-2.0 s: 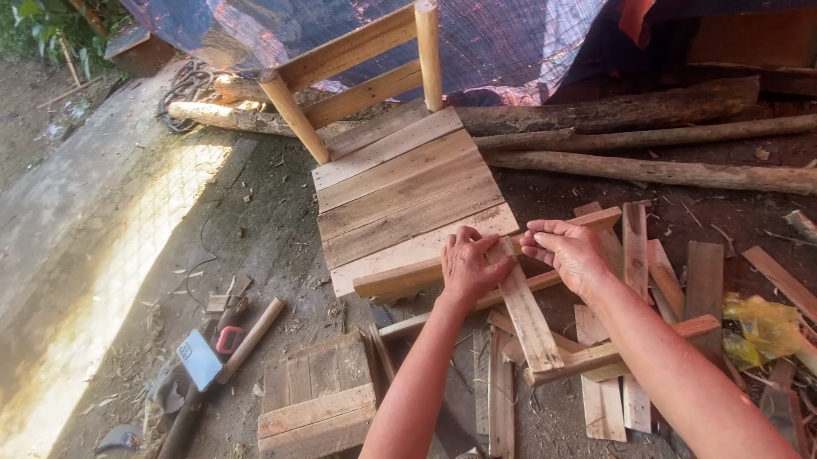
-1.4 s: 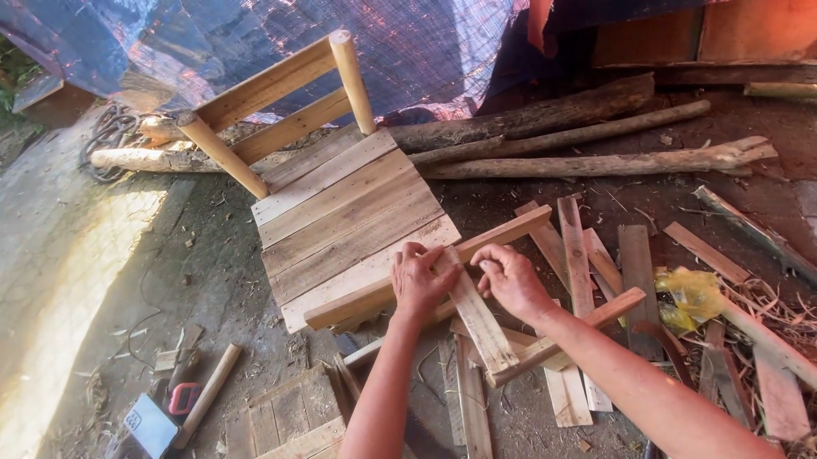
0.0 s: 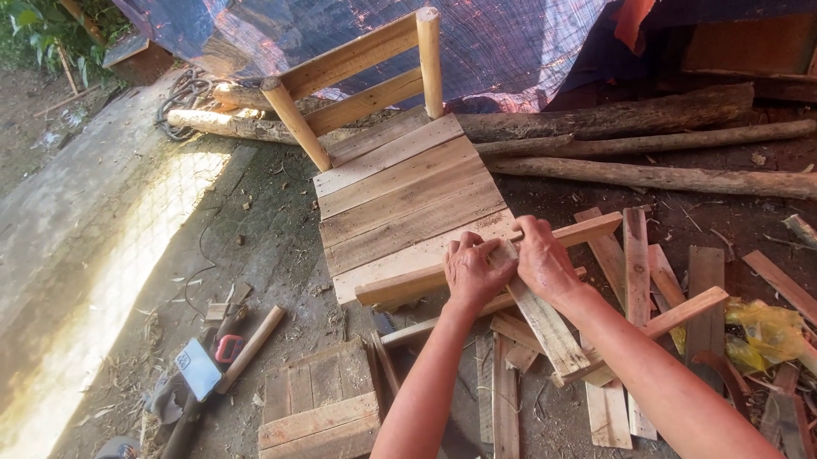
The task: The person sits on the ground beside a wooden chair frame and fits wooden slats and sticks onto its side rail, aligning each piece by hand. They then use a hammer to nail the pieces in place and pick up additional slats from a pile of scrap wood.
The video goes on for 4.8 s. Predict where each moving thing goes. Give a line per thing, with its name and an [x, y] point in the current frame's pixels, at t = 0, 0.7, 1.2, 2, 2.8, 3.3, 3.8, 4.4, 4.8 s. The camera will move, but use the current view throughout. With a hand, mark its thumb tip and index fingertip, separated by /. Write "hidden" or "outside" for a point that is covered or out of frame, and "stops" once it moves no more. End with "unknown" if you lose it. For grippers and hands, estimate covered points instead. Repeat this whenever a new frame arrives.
left hand: [513, 264]/[499, 244] [484, 260]/[484, 239] [487, 257]/[489, 248] [498, 258]/[491, 246] [498, 258]/[494, 245] [501, 255]/[495, 246] stops
right hand: [524, 246]/[513, 227] [521, 268]/[514, 246] [523, 269]/[509, 244] [527, 265]/[518, 243] [527, 262]/[521, 249] [522, 264]/[512, 253] [610, 271]/[589, 258] [674, 400]/[661, 378] [621, 372]/[617, 365]

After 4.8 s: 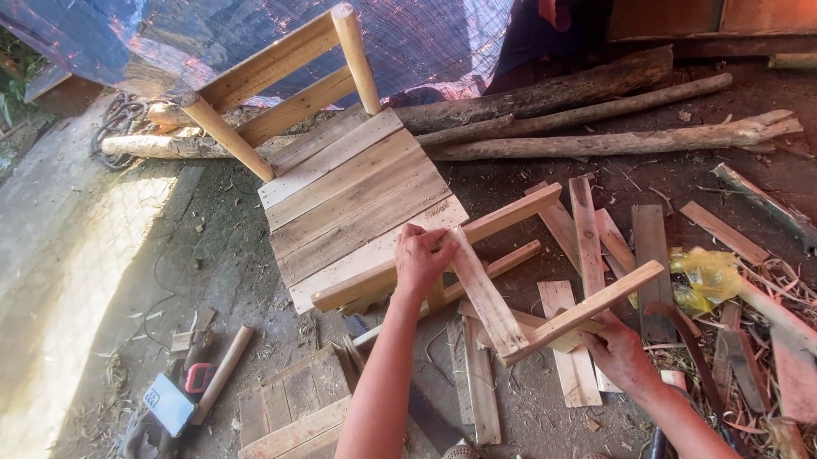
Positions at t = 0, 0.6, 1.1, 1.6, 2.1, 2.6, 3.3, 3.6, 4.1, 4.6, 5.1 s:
L-shaped piece of joined wooden slats: [499, 321] [500, 322] [501, 321] [503, 321] [475, 333] [455, 334] [460, 348] [460, 348] [439, 356] [448, 362] [486, 370]
short wide wooden plank: [559, 334] [494, 370] stops
left hand: [454, 243]/[444, 231] [454, 243]/[448, 232] [447, 238]/[445, 231] [447, 240]/[444, 242] [449, 237]/[449, 232] [455, 237]/[456, 231] [432, 308]/[418, 281] [436, 390]/[411, 364] [439, 391]/[417, 371] [441, 393]/[422, 370] [448, 398]/[439, 365]
right hand: [582, 338]/[578, 332] [592, 310]/[569, 286] [462, 230]/[457, 235] [457, 231]/[447, 234] [464, 230]/[458, 230] [541, 340]/[535, 340] [558, 355]/[551, 349] [579, 375]/[572, 368] [582, 398]/[574, 396] [578, 418]/[568, 417] [573, 380]/[564, 365]

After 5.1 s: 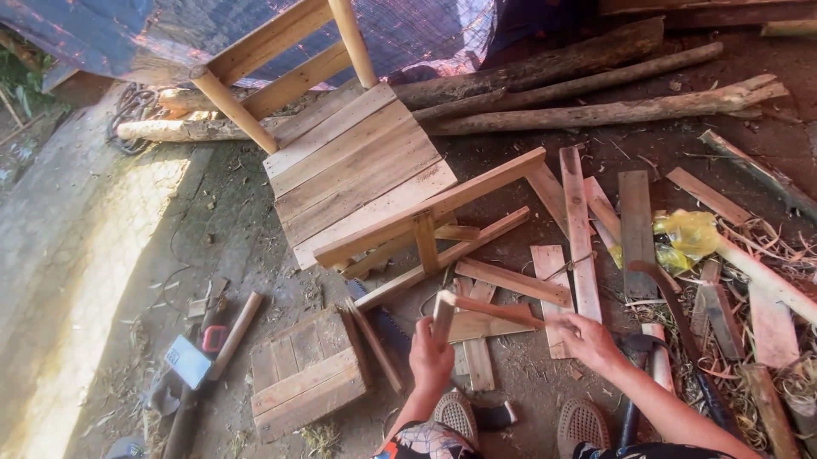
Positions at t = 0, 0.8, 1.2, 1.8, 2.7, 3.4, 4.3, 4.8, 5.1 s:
L-shaped piece of joined wooden slats: [466, 303] [542, 335] [626, 290] [676, 301] [570, 269] [475, 264] [489, 230] [512, 225] [508, 228]
short round stick with patchy bark: [772, 411] [772, 411] [772, 411] [772, 411] [769, 343] [550, 271] [565, 255] [559, 280] [567, 257]
left hand: [441, 350]/[433, 320] [476, 324]/[487, 317] [496, 266]/[509, 278] [504, 293]/[501, 295] [455, 256]/[436, 247] [432, 278]/[440, 278] [458, 253]/[462, 238] [471, 265]/[482, 240] [467, 269]/[479, 249]
right hand: [559, 334]/[551, 321] [519, 362]/[510, 325] [534, 305]/[535, 278] [639, 303]/[654, 278] [750, 353]/[746, 337] [542, 282]/[542, 272] [555, 259]/[564, 250] [553, 288]/[556, 275] [559, 267]/[560, 253]

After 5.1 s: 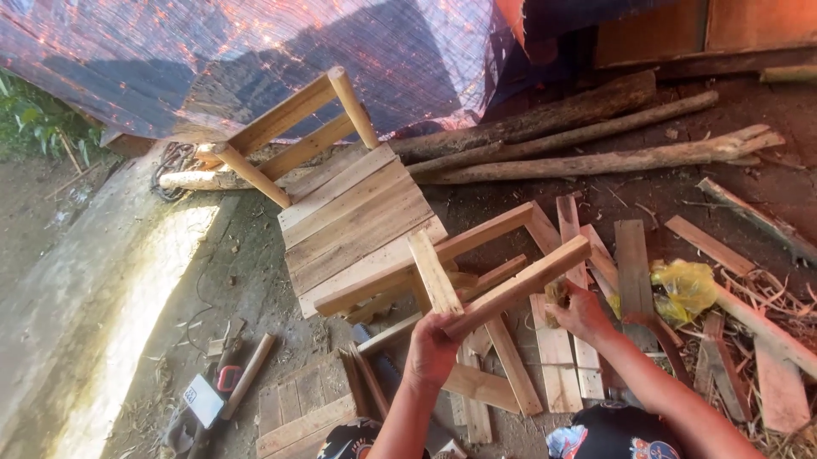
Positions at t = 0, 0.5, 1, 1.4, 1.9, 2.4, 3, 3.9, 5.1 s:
L-shaped piece of joined wooden slats: [447, 301] [447, 306] [453, 315] [454, 319] [453, 313] [454, 306] [448, 303] [458, 302] [456, 302]
short round stick with patchy bark: [555, 301] [552, 303] [545, 313] [549, 300] [540, 295] [546, 295] [579, 285] [550, 228] [538, 224]
left hand: [444, 319]/[460, 297] [451, 315]/[462, 299] [460, 324]/[473, 311] [459, 323]/[471, 324] [463, 317]/[477, 313] [460, 313]/[477, 308] [457, 309]/[472, 314] [463, 307]/[481, 314] [465, 309]/[480, 312]
right hand: [551, 309]/[552, 294] [553, 305]/[565, 293] [559, 302]/[573, 297] [558, 303]/[572, 289] [558, 298]/[563, 291] [553, 297]/[563, 302] [586, 273]/[585, 287] [555, 223]/[564, 213] [553, 225]/[555, 215]

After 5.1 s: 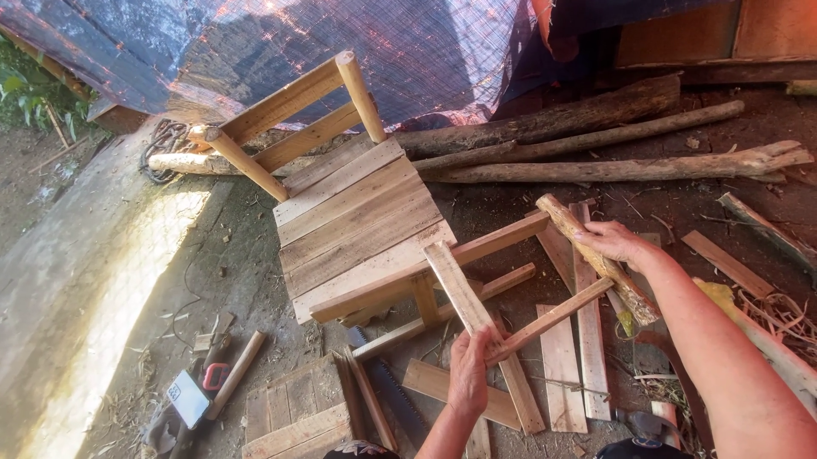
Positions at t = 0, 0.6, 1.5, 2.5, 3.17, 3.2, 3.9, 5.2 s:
short round stick with patchy bark: [596, 258] [587, 262] [583, 267] [598, 291] [577, 391] [549, 380] stops
right hand: [578, 239]/[579, 227] [585, 239]/[593, 226] [585, 241]/[594, 227] [616, 260]/[632, 254] [580, 346]/[585, 349] [585, 338]/[589, 353] [498, 246]/[485, 224] [688, 284]/[683, 286]

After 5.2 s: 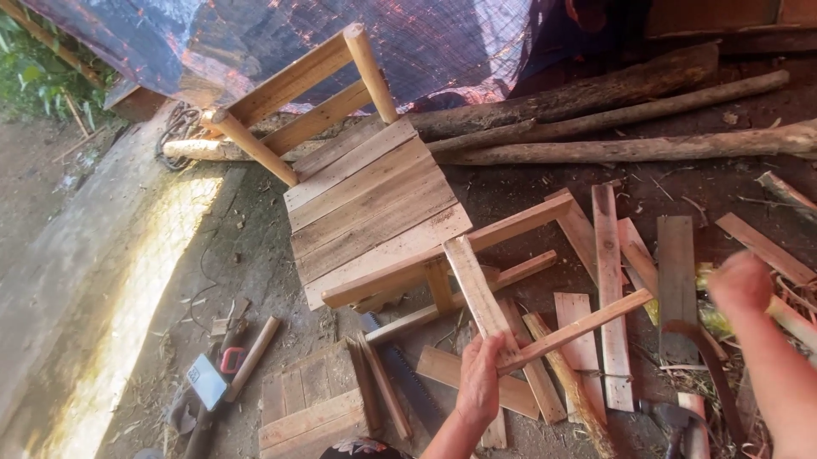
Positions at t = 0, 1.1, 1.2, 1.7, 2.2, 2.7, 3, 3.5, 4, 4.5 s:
short round stick with patchy bark: [569, 384] [558, 296] [561, 282] [563, 258] [564, 245] [561, 240] [557, 238] [556, 237] [552, 241] [553, 249]
right hand: [726, 278]/[721, 280] [544, 290]/[551, 278] [548, 276]/[557, 263] [550, 263]/[555, 250] [552, 256]/[557, 230] [546, 253]/[552, 225] [544, 250]/[551, 223] [548, 248]/[552, 220] [547, 258]/[557, 213] [546, 262]/[545, 240]

